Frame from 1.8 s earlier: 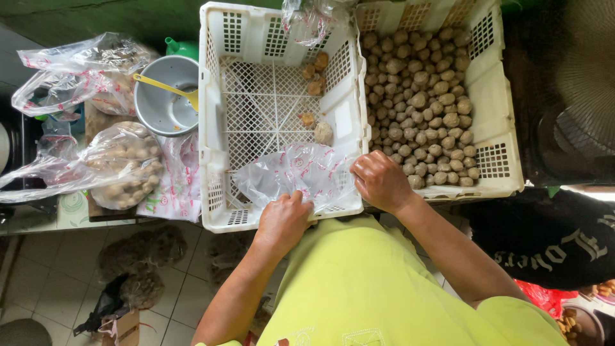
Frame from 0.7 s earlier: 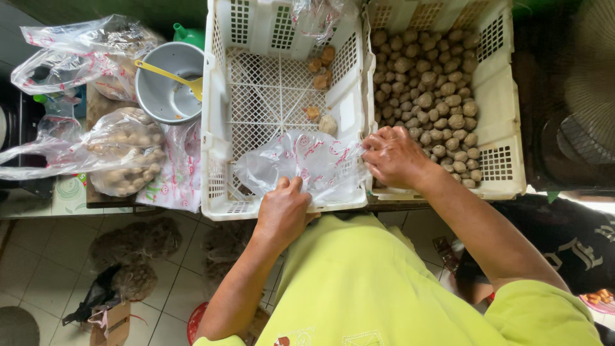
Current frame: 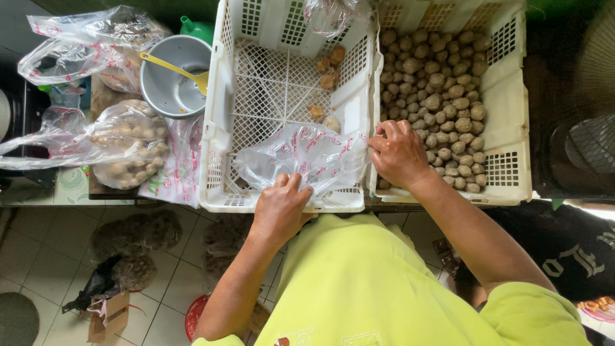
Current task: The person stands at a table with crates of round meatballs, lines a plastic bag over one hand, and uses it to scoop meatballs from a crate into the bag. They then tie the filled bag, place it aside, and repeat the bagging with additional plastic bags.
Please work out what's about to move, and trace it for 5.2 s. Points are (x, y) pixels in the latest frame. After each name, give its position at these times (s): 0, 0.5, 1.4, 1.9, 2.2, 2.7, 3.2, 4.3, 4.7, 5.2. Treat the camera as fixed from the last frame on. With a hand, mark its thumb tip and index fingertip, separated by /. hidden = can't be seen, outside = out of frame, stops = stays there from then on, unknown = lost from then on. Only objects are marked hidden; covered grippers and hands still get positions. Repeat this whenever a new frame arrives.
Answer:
clear plastic bag with pink print: (303, 161) (306, 162) (299, 157) (302, 150) (309, 152) (308, 151) (305, 154) (306, 156) (305, 153) (301, 148)
left hand: (309, 217)/(306, 194) (313, 209)/(312, 205) (292, 175)/(261, 155) (287, 162)/(287, 152) (297, 163)/(291, 143) (298, 157)/(307, 166) (295, 164)/(299, 173) (295, 168)/(299, 180) (304, 163)/(305, 174) (306, 155)/(309, 161)
right hand: (373, 150)/(372, 147) (375, 157)/(378, 139) (323, 199)/(322, 183) (322, 195)/(319, 174) (327, 191)/(332, 174) (330, 184)/(339, 170) (368, 186)/(372, 177) (447, 181)/(449, 176) (449, 176)/(451, 172) (420, 167)/(428, 154)

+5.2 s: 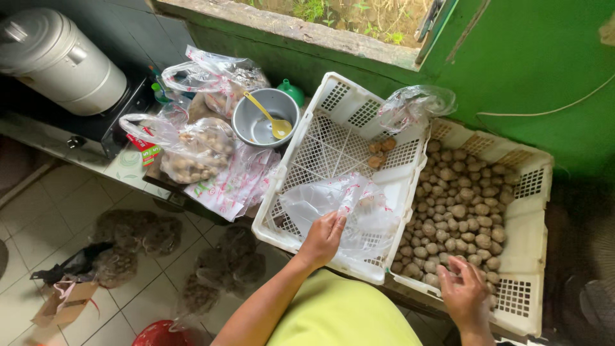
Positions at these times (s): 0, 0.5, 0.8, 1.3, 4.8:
left hand: (344, 216)/(343, 223) (344, 217)/(343, 224) (344, 218)/(345, 222) (348, 220)/(349, 225) outside
right hand: (438, 268)/(448, 258) (361, 256)/(363, 245) (362, 257)/(364, 246) (363, 257)/(366, 249) outside

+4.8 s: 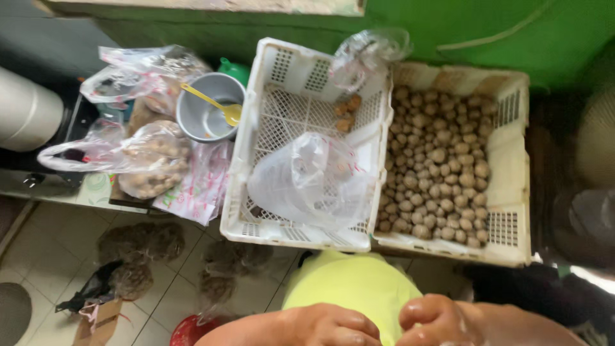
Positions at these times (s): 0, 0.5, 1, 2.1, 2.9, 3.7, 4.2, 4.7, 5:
left hand: (352, 345)/outside outside outside (315, 191)/(302, 172) (301, 202)/(299, 194) (293, 201)/(292, 194) (302, 197)/(303, 189) (305, 193)/(305, 187) (305, 191)/(304, 184)
right hand: outside outside (425, 221)/(425, 212) (322, 184)/(322, 185) (427, 240)/(431, 234) (424, 243)/(427, 231) (396, 212)/(396, 202) (389, 134)/(392, 124) (355, 76)/(353, 67)

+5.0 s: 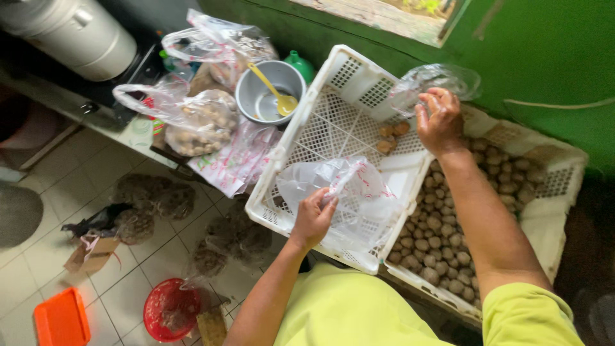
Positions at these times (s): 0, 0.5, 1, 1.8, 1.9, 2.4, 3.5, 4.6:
clear plastic bag with pink print: (341, 197) (337, 195) (337, 193) (325, 191) stops
crumpled clear plastic bag: (432, 87) (433, 84) (439, 87) (507, 212) (514, 231) (539, 238) (460, 210) (470, 183)
metal bowl with yellow spoon: (270, 92) (270, 92) (270, 92) (275, 93) (277, 92) (342, 97) (395, 205) (389, 213)
left hand: (336, 200)/(337, 193) (338, 202)/(339, 195) (337, 199)/(325, 180) (259, 108)/(263, 114) (261, 105)/(264, 108) (300, 130)/(308, 127) (364, 218)/(368, 224) (345, 239)/(351, 234)
right hand: (419, 106)/(420, 97) (414, 85)/(426, 84) (413, 90)/(421, 84) (545, 253)/(546, 217) (560, 272)/(556, 240) (549, 308)/(574, 263) (506, 203)/(496, 206) (429, 204)/(439, 197)

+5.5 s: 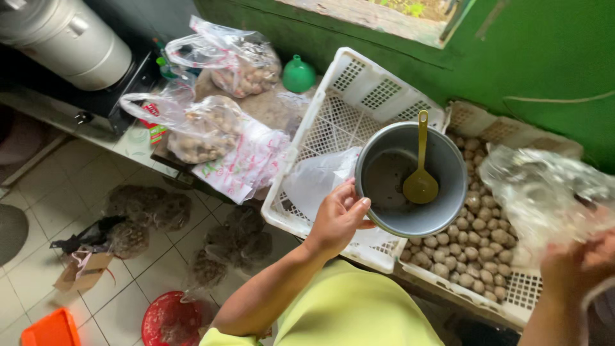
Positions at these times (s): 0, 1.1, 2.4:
crumpled clear plastic bag: (548, 202) (443, 119) (427, 81)
metal bowl with yellow spoon: (411, 180) (273, 88) (273, 88)
left hand: (369, 198)/(376, 196) (244, 126)/(249, 123) (354, 213)/(335, 186)
right hand: (586, 226)/(590, 213) (501, 131)/(502, 116) (419, 93)/(422, 89)

